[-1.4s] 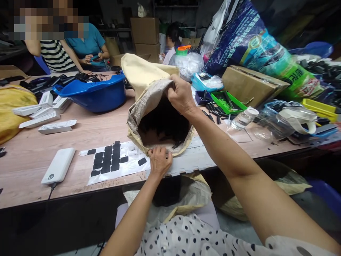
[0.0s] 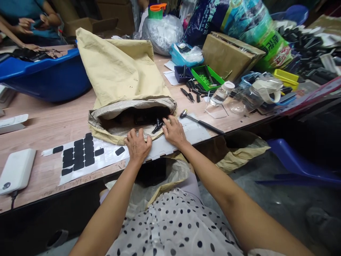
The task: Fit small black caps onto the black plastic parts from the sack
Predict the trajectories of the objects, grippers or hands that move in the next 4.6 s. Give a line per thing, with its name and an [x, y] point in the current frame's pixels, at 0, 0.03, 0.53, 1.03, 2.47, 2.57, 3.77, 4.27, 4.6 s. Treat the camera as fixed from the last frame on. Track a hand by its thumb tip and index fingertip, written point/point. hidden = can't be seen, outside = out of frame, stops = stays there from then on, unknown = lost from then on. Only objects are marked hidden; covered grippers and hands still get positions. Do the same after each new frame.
small black-handled hammer: [201, 123] [201, 123] [201, 123] [201, 123] [201, 123] [201, 123] [204, 124] [201, 127] [187, 143]
left hand: [147, 137]/[142, 131] [146, 136]/[142, 131] [146, 136]/[142, 131] [147, 136]/[142, 131] [164, 172]/[166, 171] [168, 178]/[169, 180] [147, 151]/[146, 147] stops
right hand: [163, 127]/[162, 119] [163, 127]/[162, 119] [162, 126]/[161, 118] [163, 126]/[162, 118] [164, 127]/[163, 119] [164, 127]/[162, 119] [183, 121]/[181, 113] [199, 127]/[199, 126] [187, 143]/[184, 149]

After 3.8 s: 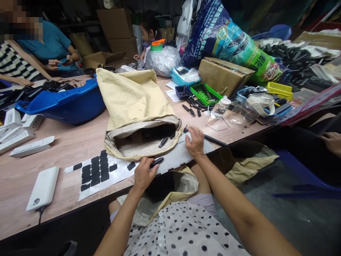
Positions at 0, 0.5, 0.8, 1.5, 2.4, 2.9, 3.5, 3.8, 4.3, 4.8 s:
small black-handled hammer: [207, 137] [205, 139] [193, 156] [174, 170] [169, 171] [170, 169] [196, 142] stops
left hand: [156, 164]/[154, 161] [155, 165]/[154, 160] [155, 163]/[155, 159] [155, 164]/[155, 159] [155, 163]/[155, 160] [155, 164]/[155, 160] [153, 160]/[155, 159] [151, 158]/[152, 164] [150, 163]/[152, 168] [172, 197]/[171, 194]
right hand: [187, 135]/[185, 128] [202, 139]/[202, 138] [193, 156]/[190, 161] [173, 174]/[170, 164] [172, 176]/[164, 164] [174, 174]/[167, 164] [195, 144]/[193, 139] [194, 142]/[192, 138] stops

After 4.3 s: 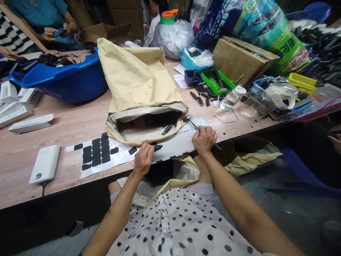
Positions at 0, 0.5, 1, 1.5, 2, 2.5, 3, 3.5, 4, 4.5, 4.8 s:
small black-handled hammer: [200, 131] [199, 130] [198, 130] [199, 130] [205, 128] [175, 155] [174, 155] [207, 132] stops
black plastic part: [167, 130] [167, 130] [167, 130] [165, 130] [158, 149] [159, 148] [158, 148] [158, 144] [158, 154] hidden hidden
left hand: [152, 148]/[154, 154] [171, 182]/[170, 180] [176, 158]/[177, 161] [166, 133]/[165, 131] [160, 150]/[158, 145] [160, 150]/[158, 147] [160, 150]/[158, 148] [158, 144]/[156, 148] [156, 152]/[156, 161] [164, 142]/[165, 140] [152, 127]/[152, 123]
right hand: [198, 132]/[197, 127] [197, 131]/[196, 127] [197, 131]/[196, 127] [197, 131]/[196, 127] [202, 129]/[201, 129] [174, 157]/[169, 147] [173, 158]/[167, 148] [205, 134]/[203, 131] [204, 130]/[203, 127] stops

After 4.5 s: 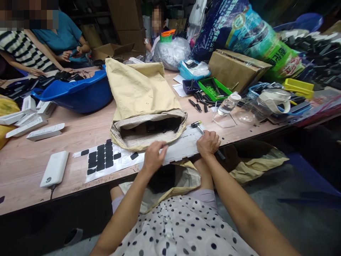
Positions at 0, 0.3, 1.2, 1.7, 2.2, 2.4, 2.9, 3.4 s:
small black-handled hammer: [206, 137] [205, 136] [177, 157] [170, 161] [186, 152] [205, 140] [205, 135] [204, 135]
black plastic part: hidden hidden [157, 155] [156, 155] [159, 155] [162, 155] [163, 166] [169, 165]
left hand: [164, 148]/[165, 145] [153, 133]/[153, 130] [158, 156]/[158, 153] [158, 156]/[158, 154] [160, 157]/[159, 154] [162, 158]/[160, 154] [164, 167]/[164, 165] [169, 163]/[170, 163]
right hand: [203, 136]/[202, 133] [203, 136]/[202, 133] [177, 157]/[174, 155] [171, 162]/[165, 155] [185, 153]/[182, 146] [200, 140]/[200, 136] [202, 134]/[201, 130] [201, 134]/[200, 130]

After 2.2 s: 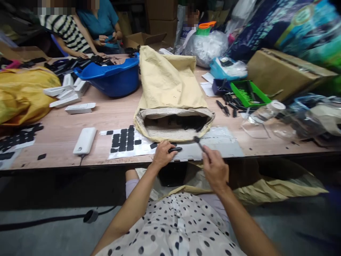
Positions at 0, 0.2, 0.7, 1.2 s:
small black-handled hammer: [206, 152] [228, 145] [229, 140] [227, 139]
black plastic part: [175, 149] [178, 150] [179, 161] [185, 161]
left hand: [176, 151]/[176, 149] [178, 153]/[177, 149] [180, 162]/[180, 160] [185, 159]/[186, 160]
right hand: [205, 153]/[202, 146] [223, 144]/[222, 140] [225, 138]/[224, 134] [223, 138]/[223, 134]

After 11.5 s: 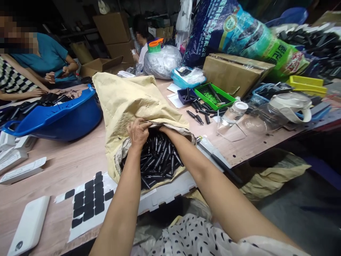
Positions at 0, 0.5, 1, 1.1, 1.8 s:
black plastic part: hidden [148, 202] [145, 195] [144, 194] [139, 184]
left hand: [146, 126]/[151, 123] [138, 127]/[142, 122] [171, 223]/[168, 205] [166, 219]/[168, 209] [141, 188]/[140, 182]

